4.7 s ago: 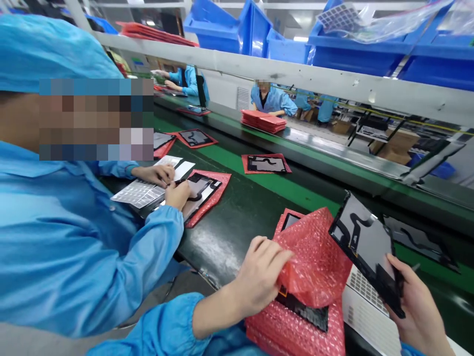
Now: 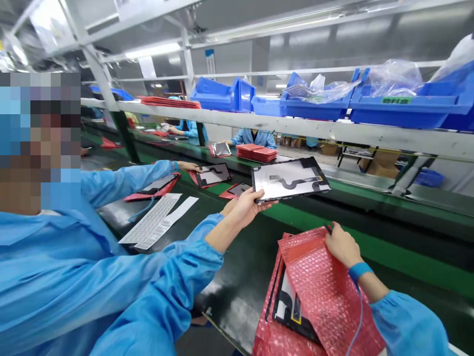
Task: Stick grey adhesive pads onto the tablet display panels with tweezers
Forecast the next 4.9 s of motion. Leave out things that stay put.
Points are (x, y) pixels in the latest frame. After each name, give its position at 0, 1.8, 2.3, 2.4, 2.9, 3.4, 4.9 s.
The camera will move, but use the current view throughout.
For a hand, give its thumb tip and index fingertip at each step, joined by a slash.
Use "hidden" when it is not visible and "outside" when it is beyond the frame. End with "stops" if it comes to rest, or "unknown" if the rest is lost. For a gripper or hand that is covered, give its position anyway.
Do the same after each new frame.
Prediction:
tablet display panel: (290, 179) (311, 264) stops
black tweezers: hidden (392, 282) (396, 286) (395, 286) (392, 285) (391, 275) (362, 263)
small grey adhesive pad: hidden hidden hidden hidden hidden (370, 282) (336, 270)
left hand: (267, 191)/(269, 187) (373, 282)/(356, 283) (365, 317)/(334, 315) unknown

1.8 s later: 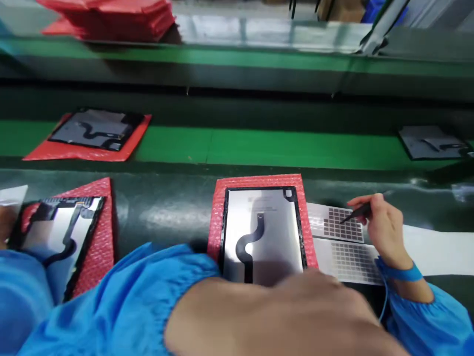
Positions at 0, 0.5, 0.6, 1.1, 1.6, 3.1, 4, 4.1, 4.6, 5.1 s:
black tweezers: (359, 211) (360, 210) (359, 210) (356, 208) (359, 204) (331, 214) (331, 212) (341, 211) (369, 257) (366, 256)
small grey adhesive pad: hidden hidden hidden hidden (333, 216) (297, 235) (297, 234) (297, 235) hidden hidden
left hand: (389, 352)/(348, 353) (349, 342)/(302, 327) unknown
right hand: (371, 192)/(352, 206) (345, 213)/(346, 213) (344, 212)/(345, 214) (341, 209)/(342, 213) (352, 205)/(349, 210) (321, 218)/(316, 219) (324, 216)/(318, 217) (335, 213)/(328, 214) (354, 258)/(349, 257) (350, 257)/(346, 257)

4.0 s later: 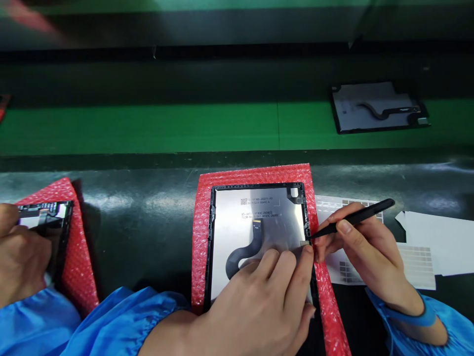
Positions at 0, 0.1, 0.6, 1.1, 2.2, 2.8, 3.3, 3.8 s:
black tweezers: (353, 219) (367, 217) (392, 263) (388, 261) (312, 247) (241, 225) (238, 224) (308, 229)
small grey adhesive pad: hidden hidden hidden (343, 261) (254, 264) (207, 244) (204, 244) hidden
left hand: (304, 299)/(309, 250) (305, 300)/(310, 251) (303, 291)/(308, 243) (303, 292)/(308, 242) (288, 339)/(283, 266) (261, 314)/(281, 260) (248, 298)/(255, 251) (260, 334)/(259, 278)
right hand: (342, 223)/(333, 223) (359, 221)/(347, 220) (373, 264)/(366, 260) (368, 262)/(361, 258) (293, 253)/(291, 251) (218, 229)/(233, 235) (210, 229)/(231, 235) (293, 227)/(291, 228)

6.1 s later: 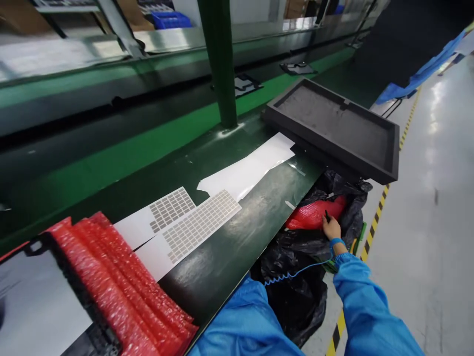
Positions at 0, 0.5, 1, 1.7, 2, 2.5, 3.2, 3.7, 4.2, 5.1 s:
red bubble wrap sleeve: hidden (321, 216) (179, 347) outside outside stops
black tweezers: hidden (350, 215) (205, 253) (69, 243) (134, 208) (161, 209) (158, 209) (151, 212) (52, 251) (65, 258)
small grey adhesive pad: hidden hidden hidden hidden hidden hidden (149, 239) (145, 240) (51, 304) (63, 311)

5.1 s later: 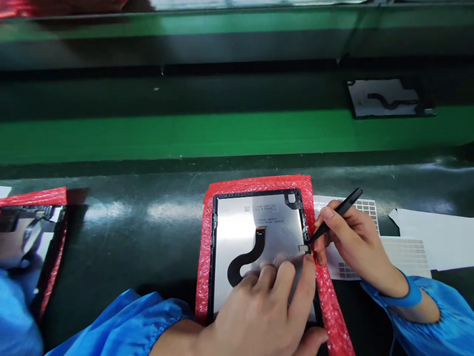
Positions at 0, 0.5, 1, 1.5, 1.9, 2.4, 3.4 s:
black tweezers: (335, 216) (335, 216) (423, 227) (390, 261) (387, 258) (385, 257) (231, 230)
small grey adhesive pad: hidden hidden hidden hidden hidden (344, 261) (198, 257)
left hand: (312, 328)/(306, 263) (315, 325)/(306, 256) (309, 323)/(305, 253) (322, 316)/(305, 247) (321, 317)/(305, 248) (317, 315)/(303, 245) (37, 248)/(21, 217)
right hand: (321, 209)/(318, 230) (320, 211)/(319, 231) (401, 222)/(389, 226) (367, 260)/(365, 259) (362, 256)/(362, 259) (362, 253)/(361, 259) (202, 233)/(226, 243)

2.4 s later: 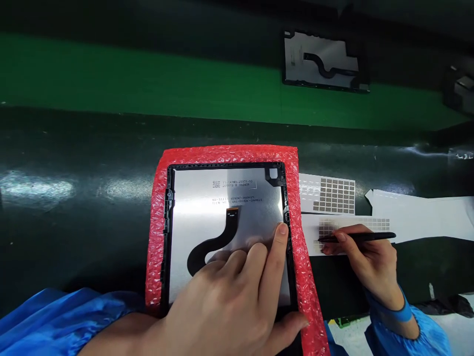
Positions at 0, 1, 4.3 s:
black tweezers: (357, 237) (178, 218) (404, 306)
small grey adhesive pad: (318, 241) (132, 255) hidden
left hand: (289, 299)/(281, 229) outside unknown
right hand: (337, 234)/(335, 238) (129, 223)/(178, 234) (430, 308)/(431, 306)

